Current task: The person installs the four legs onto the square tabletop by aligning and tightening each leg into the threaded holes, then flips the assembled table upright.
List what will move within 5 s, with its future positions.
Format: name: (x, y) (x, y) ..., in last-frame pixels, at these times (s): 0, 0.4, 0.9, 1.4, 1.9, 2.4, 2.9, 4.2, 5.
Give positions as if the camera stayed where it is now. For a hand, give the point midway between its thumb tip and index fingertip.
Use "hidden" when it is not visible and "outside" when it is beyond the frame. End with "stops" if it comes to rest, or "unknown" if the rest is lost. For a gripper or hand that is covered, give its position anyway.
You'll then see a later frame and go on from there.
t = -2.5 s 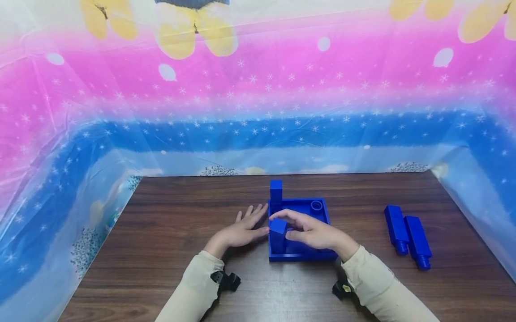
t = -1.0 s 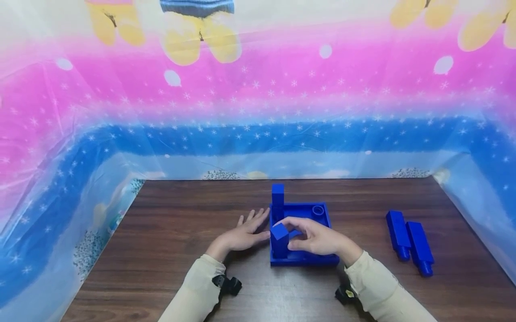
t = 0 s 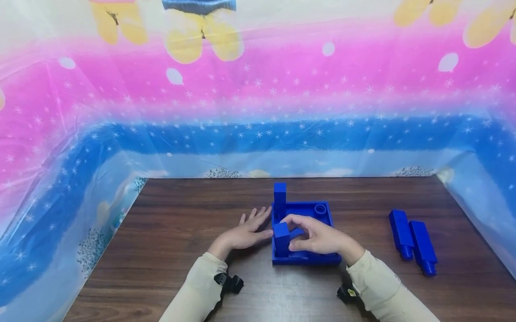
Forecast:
right hand: (277, 234) (277, 233) (273, 232) (273, 234) (273, 235) (275, 234) (281, 229) (364, 198) (382, 211)

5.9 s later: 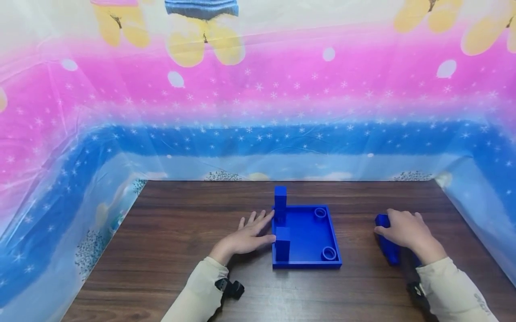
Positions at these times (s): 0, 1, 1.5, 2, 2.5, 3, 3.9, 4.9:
blue square table leg: (388, 239) (372, 210) (359, 200) (347, 190) (338, 185) (332, 190) (327, 197) (325, 198)
right hand: (371, 219) (364, 193) (351, 184) (336, 178) (328, 174) (323, 179) (315, 186) (317, 190)

